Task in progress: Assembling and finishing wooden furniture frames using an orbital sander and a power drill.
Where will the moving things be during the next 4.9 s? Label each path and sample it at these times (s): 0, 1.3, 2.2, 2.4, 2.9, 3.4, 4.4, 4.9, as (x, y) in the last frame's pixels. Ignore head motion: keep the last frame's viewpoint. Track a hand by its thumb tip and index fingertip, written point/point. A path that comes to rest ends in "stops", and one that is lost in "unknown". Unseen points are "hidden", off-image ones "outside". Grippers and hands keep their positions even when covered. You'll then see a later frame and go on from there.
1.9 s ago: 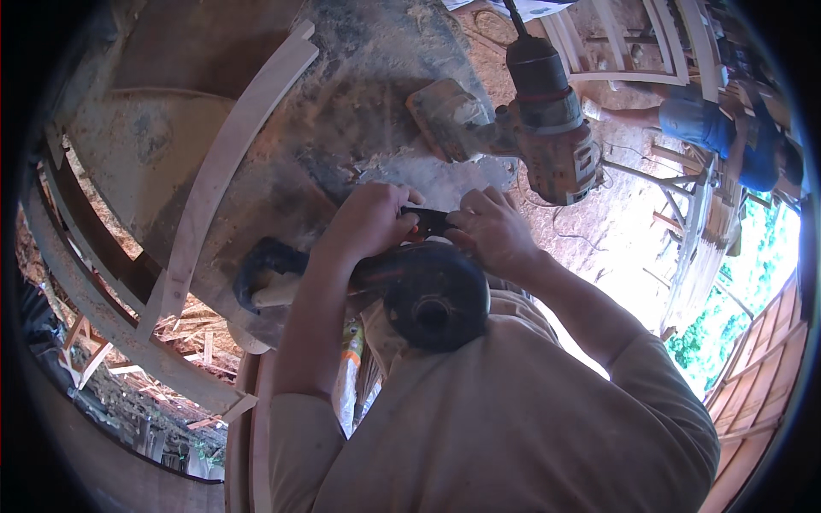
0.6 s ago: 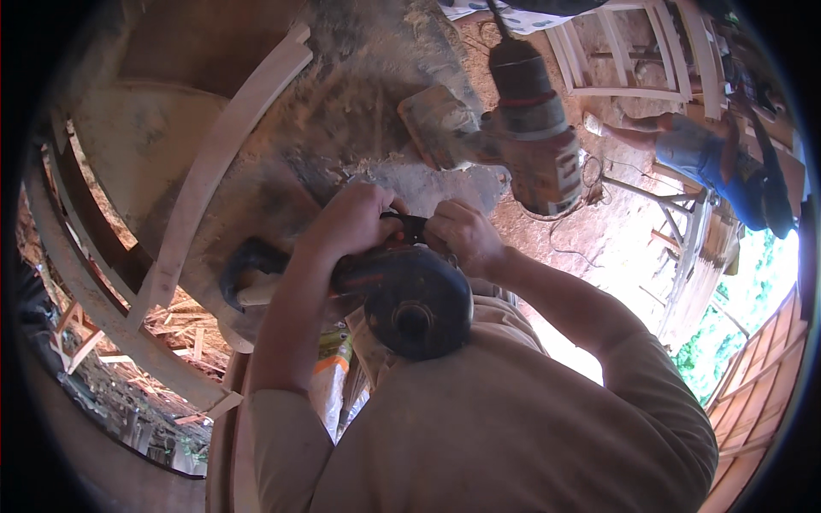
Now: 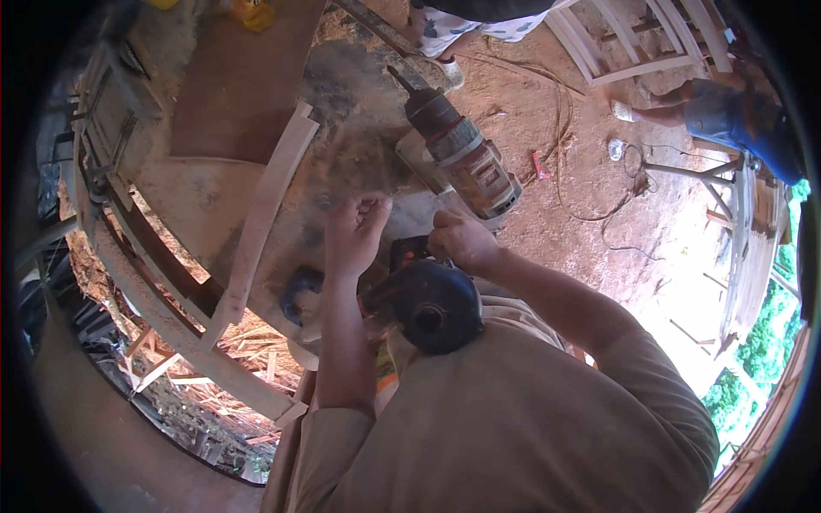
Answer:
orange and grey cordless drill: (462, 156) (328, 261) (266, 270) (248, 282) (286, 299) (302, 301) (373, 266) (383, 262)
dark blue handheld blower with orange ring: (430, 298) (416, 304) (418, 303) (417, 301) (421, 300) (424, 303) (414, 307) (415, 307)
left hand: (385, 199)/(382, 195) (316, 290)/(295, 240) (218, 276)/(279, 218) (200, 286)/(259, 232) (236, 290)/(288, 235) (348, 300)/(305, 275) (348, 293)/(346, 264) (359, 290)/(356, 264)
right hand: (439, 253)/(444, 252) (434, 245)/(434, 246) (434, 243)/(435, 243) (434, 243)/(437, 243) (436, 244)/(439, 243) (436, 247)/(438, 245) (430, 250)/(428, 249) (428, 254)/(427, 247)

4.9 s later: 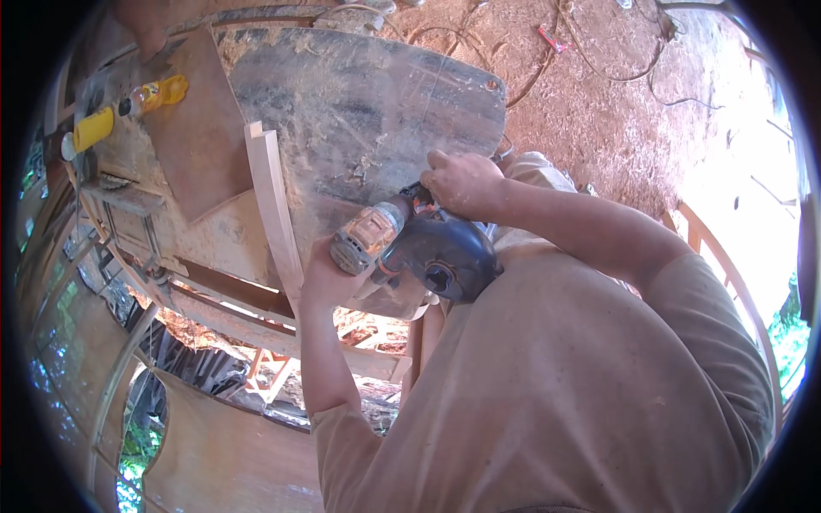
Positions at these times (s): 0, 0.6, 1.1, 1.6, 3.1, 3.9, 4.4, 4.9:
orange and grey cordless drill: (373, 231) (374, 231) (375, 229) (376, 230) (376, 224) (378, 224) (373, 225) (243, 206)
dark blue handheld blower with orange ring: (446, 249) (446, 249) (447, 249) (448, 250) (448, 251) (447, 248) (446, 247) (448, 231)
left hand: (377, 257)/(367, 234) (378, 256)/(367, 235) (372, 252)/(361, 232) (376, 257)/(354, 230) (379, 257)/(357, 224) (375, 253)/(355, 218) (372, 256)/(360, 219) (284, 210)/(250, 194)
right hand: (437, 191)/(436, 183) (439, 189)/(436, 183) (438, 194)/(436, 184) (439, 193)/(437, 184) (438, 190)/(440, 185) (443, 187)/(440, 184) (443, 187)/(438, 183) (401, 171)/(430, 170)

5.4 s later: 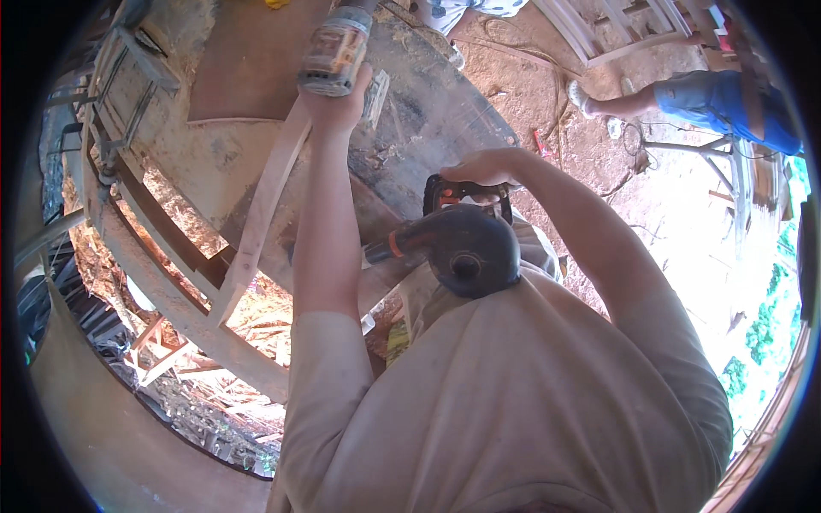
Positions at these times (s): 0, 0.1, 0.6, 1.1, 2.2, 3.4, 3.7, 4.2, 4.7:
dark blue handheld blower with orange ring: (464, 241) (477, 238) (550, 239) (615, 323) (574, 320) (588, 252) (501, 245) (480, 228) (478, 217)
dark C-shaped plastic handle cover: hidden hidden (345, 256) (345, 256) (345, 256) (345, 256) (345, 256) (325, 239) (314, 232)
left hand: (366, 66)/(342, 44) (376, 64)/(356, 41) (341, 120)/(328, 143) (401, 256)/(475, 208) (324, 368)/(336, 300) (510, 164)/(524, 168) (377, 226)/(400, 210) (323, 255)/(312, 250) (294, 245)/(283, 246)
right hand: (442, 172)/(466, 198) (456, 168)/(480, 191) (567, 148)/(563, 181) (617, 167)/(575, 205) (549, 185)/(556, 183) (616, 174)/(584, 186) (481, 151)/(486, 179) (431, 141)/(460, 172) (436, 129)/(441, 138)

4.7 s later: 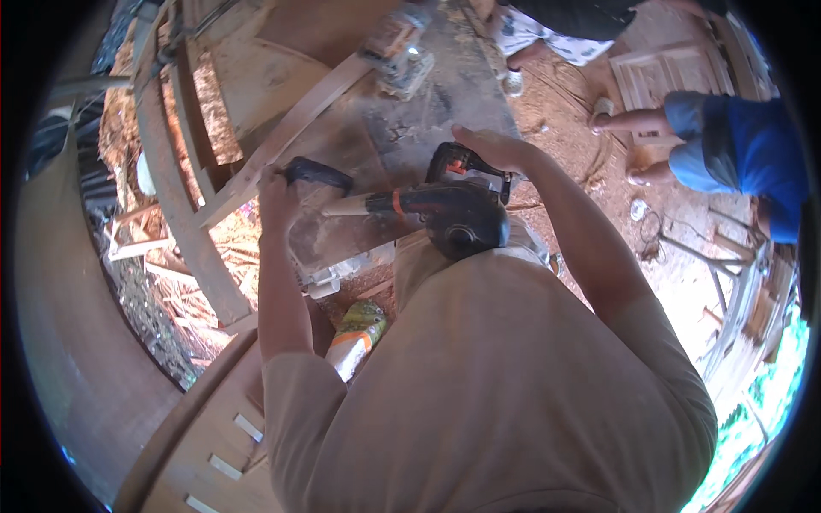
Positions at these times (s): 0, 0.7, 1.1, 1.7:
dark C-shaped plastic handle cover: (317, 173) (433, 119) (474, 154) (474, 163)
left hand: (295, 177)/(286, 175) (403, 135)/(387, 128) (438, 161)/(422, 146) (432, 181)/(434, 161)
right hand: (454, 123)/(460, 137) (499, 113)/(487, 115) (503, 188)/(508, 164) (501, 199)/(504, 178)

